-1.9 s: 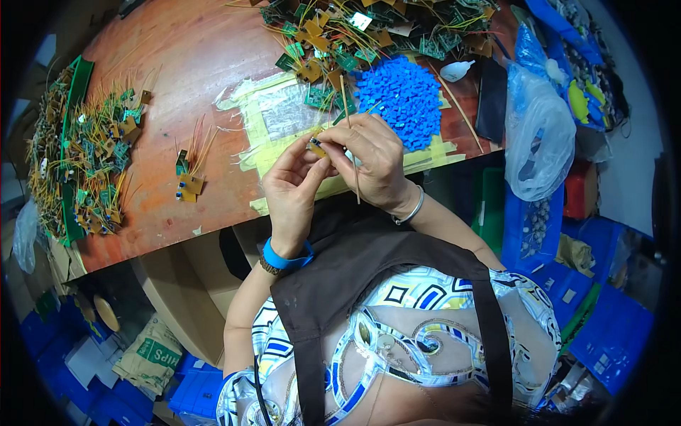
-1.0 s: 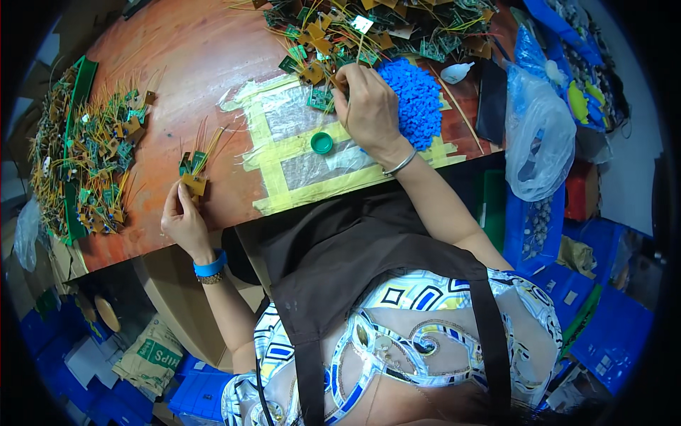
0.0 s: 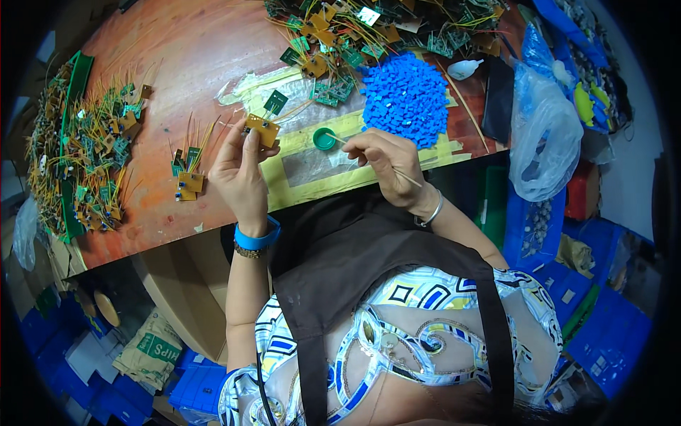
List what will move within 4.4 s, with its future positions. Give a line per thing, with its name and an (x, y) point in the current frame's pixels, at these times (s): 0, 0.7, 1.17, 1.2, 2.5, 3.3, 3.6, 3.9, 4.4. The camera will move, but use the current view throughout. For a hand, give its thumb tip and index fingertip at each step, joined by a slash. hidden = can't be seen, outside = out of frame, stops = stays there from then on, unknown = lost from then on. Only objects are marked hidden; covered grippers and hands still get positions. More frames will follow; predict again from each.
thin wooden stick: (375, 160) (354, 152) (352, 153) (352, 154) (364, 159) (352, 145) (351, 146) (342, 152) hidden
brown wired circuit board: (261, 131) (298, 135) (307, 136) (307, 136) (314, 139) (324, 151) (324, 152) (304, 155) (183, 171)
left hand: (253, 132)/(250, 116) (294, 146)/(284, 122) (303, 150)/(294, 124) (304, 150)/(294, 123) (309, 150)/(301, 123) (329, 156)/(325, 128) (318, 148)/(322, 130) (288, 150)/(295, 135) (173, 174)/(167, 167)
right hand: (373, 154)/(347, 146) (372, 141)/(332, 152) (348, 145)/(328, 149) (345, 148)/(328, 151) (340, 159)/(339, 149) (333, 142)/(331, 131) (331, 142)/(329, 131) (321, 148)/(317, 138) (356, 101)/(353, 82)

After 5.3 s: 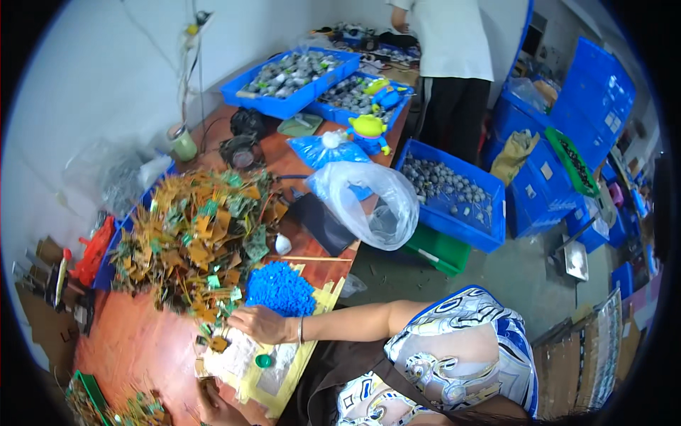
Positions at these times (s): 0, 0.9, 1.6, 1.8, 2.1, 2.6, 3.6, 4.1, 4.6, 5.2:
thin wooden stick: hidden (285, 352) (282, 358) (294, 344) (266, 313) (270, 321) (276, 356) (275, 351) (281, 359) (280, 361)
brown wired circuit board: (204, 379) (249, 370) (253, 365) (243, 372) (243, 371) (243, 371) (257, 370) (259, 371) (259, 374) (254, 377)
small blue plastic cap: hidden hidden hidden hidden hidden (261, 324) (256, 364) (258, 364) hidden hidden
left hand: (211, 382)/(202, 376) (256, 376)/(240, 366) (264, 370)/(248, 358) (255, 376)/(238, 366) (253, 377)/(236, 367) (254, 375)/(237, 366) (270, 367)/(253, 354) (272, 366)/(257, 353) (262, 369)/(256, 357) (259, 371)/(257, 358)
right hand: (242, 328)/(237, 323) (269, 350)/(275, 360) (272, 368)/(270, 366) (270, 346)/(261, 345) (269, 313)/(257, 315) (268, 325)/(260, 322) (264, 359)/(256, 357) (266, 359)/(258, 357) (263, 361)/(254, 360) (263, 361)/(254, 361)

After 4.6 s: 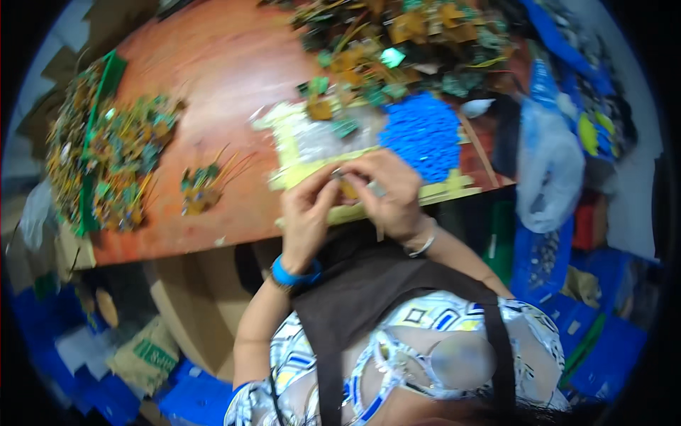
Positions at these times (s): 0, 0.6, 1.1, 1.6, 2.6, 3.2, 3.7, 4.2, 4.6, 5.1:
thin wooden stick: (376, 192) (373, 193) (380, 186) (390, 178) hidden (374, 125) (394, 190) (381, 189) (377, 192) (399, 145)
brown wired circuit board: (346, 185) (339, 184) (200, 185) (183, 186) (184, 202) stops
brown wired circuit board: (320, 109) (320, 109) (320, 109) (320, 109) (291, 148) (220, 164) (311, 165) (336, 173) (337, 174) (322, 170)
left hand: (336, 180)/(341, 163) (334, 178)/(343, 164) (194, 185)/(195, 176) (207, 187)/(192, 177) (292, 151)/(290, 140) (211, 165)/(209, 153) (314, 175)/(302, 150) (336, 186)/(327, 158) (338, 187)/(330, 159) (322, 184)/(315, 154)
right hand: (352, 174)/(351, 165) (352, 175)/(351, 167) (360, 175)/(355, 164) (369, 169)/(366, 159) (310, 155)/(314, 145) (354, 118)/(359, 110) (381, 174)/(369, 177) (388, 177)/(356, 184) (366, 186)/(353, 186) (386, 135)/(387, 126)

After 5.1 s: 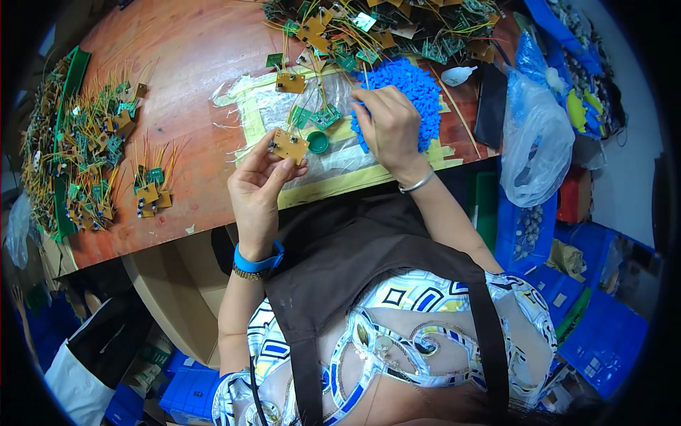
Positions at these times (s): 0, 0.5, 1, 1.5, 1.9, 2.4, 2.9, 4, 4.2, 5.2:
thin wooden stick: (372, 115) (367, 116) (339, 157) (340, 160) (343, 163) (340, 169) (356, 149) (367, 145) (358, 153) (347, 170)
brown wired circuit board: (288, 146) (297, 145) (309, 154) (309, 155) (310, 157) (302, 164) (147, 190) (150, 196) stops
brown wired circuit board: (291, 82) (291, 82) (291, 82) (291, 82) (291, 82) (291, 82) (291, 82) (223, 138) (244, 147) (306, 144)
small blue plastic cap: hidden (353, 106) (333, 124) (309, 146) (308, 148) hidden hidden hidden hidden hidden
left hand: (289, 161)/(280, 129) (298, 157)/(286, 125) (320, 165)/(313, 131) (319, 165)/(311, 131) (319, 165)/(313, 134) (294, 155)/(304, 136) (139, 192)/(139, 180) (216, 141)/(210, 128) (232, 146)/(228, 130) (301, 157)/(293, 128)
right hand: (358, 104)/(359, 95) (352, 108)/(351, 102) (320, 149)/(315, 135) (322, 149)/(316, 134) (321, 149)/(315, 138) (314, 150)/(305, 140) (332, 135)/(325, 119) (337, 125)/(324, 116) (345, 138)/(331, 142) (332, 168)/(322, 163)

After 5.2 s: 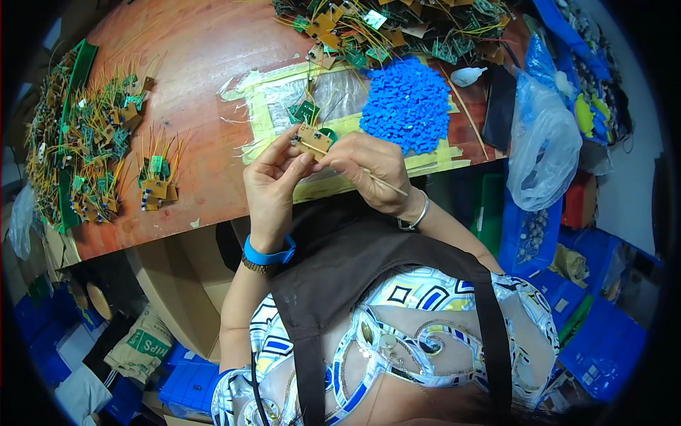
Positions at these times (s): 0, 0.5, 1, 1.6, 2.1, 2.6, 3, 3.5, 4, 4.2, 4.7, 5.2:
thin wooden stick: (353, 168) (374, 126) (376, 123) (351, 155) (343, 153) (340, 161) (364, 162) (369, 159) (371, 160) (364, 158) (354, 158) (352, 163)
brown wired circuit board: (313, 141) (299, 139) (298, 140) (313, 148) (317, 153) (311, 155) (181, 162) (155, 190) stops
brown wired circuit board: (301, 113) (301, 113) (301, 113) (301, 113) (301, 113) (301, 113) (301, 113) (301, 113) (253, 128) (267, 141) (307, 140) (310, 140)
small blue plastic cap: hidden hidden (358, 122) (320, 143) (314, 145) hidden hidden hidden hidden hidden hidden hidden
left hand: (308, 154)/(299, 125) (298, 152)/(285, 122) (297, 153)/(285, 123) (314, 158)/(307, 127) (317, 159)/(312, 131) (305, 151)/(310, 134) (169, 167)/(166, 153) (249, 139)/(241, 115) (249, 125)/(247, 109) (257, 137)/(254, 122) (301, 147)/(295, 124) (306, 149)/(301, 125)
right hand: (338, 165)/(328, 160) (364, 130)/(361, 116) (366, 128)/(362, 112) (329, 147)/(326, 134) (327, 148)/(319, 133) (320, 149)/(315, 137) (336, 142)/(329, 123) (341, 137)/(337, 121) (360, 143)/(349, 148) (353, 145)/(344, 147) (353, 146)/(329, 151) (334, 157)/(327, 154)

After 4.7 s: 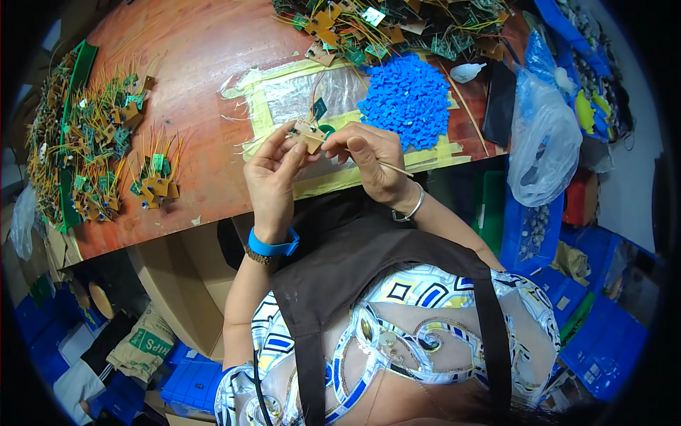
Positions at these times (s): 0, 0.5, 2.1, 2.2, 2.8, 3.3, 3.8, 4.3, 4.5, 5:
brown wired circuit board: (308, 136) (310, 136) (322, 140) (323, 140) (322, 146) (323, 146) (324, 148) (322, 146) (310, 154) (154, 190)
left hand: (301, 143)/(295, 121) (306, 145)/(301, 121) (319, 150)/(312, 123) (320, 150)/(314, 123) (321, 149)/(319, 127) (321, 150)/(320, 126) (321, 149)/(320, 126) (315, 145)/(317, 125) (300, 137)/(308, 126) (156, 186)/(144, 184)
right hand: (353, 141)/(329, 147) (334, 152)/(327, 150) (337, 144)/(335, 127) (335, 144)/(333, 128) (332, 139)/(328, 128) (330, 139)/(328, 126) (330, 138)/(326, 123) (327, 138)/(325, 123) (320, 140)/(315, 126) (328, 142)/(318, 131)

